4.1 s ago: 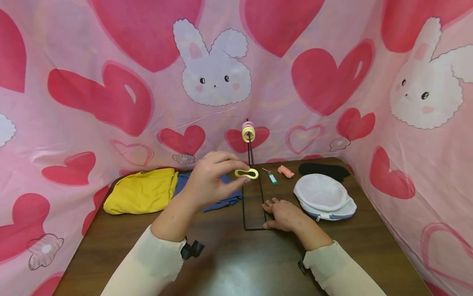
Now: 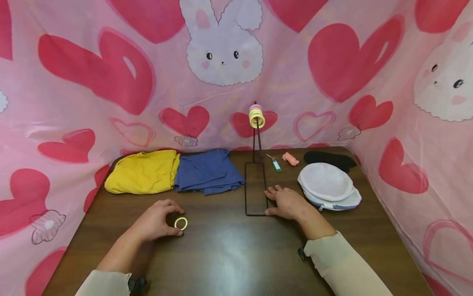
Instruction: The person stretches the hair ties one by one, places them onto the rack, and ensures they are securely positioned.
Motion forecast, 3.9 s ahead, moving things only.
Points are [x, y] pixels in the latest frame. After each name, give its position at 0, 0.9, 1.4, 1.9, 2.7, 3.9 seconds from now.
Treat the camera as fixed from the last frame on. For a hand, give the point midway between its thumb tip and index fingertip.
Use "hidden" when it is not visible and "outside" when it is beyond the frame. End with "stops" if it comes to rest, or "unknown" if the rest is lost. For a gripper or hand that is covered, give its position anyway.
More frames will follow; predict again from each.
yellow hair tie: [181, 224] [185, 215] [195, 204] [209, 193] [237, 171] hidden
left hand: [181, 226] [183, 219] [194, 208] [208, 196] [238, 174] unknown

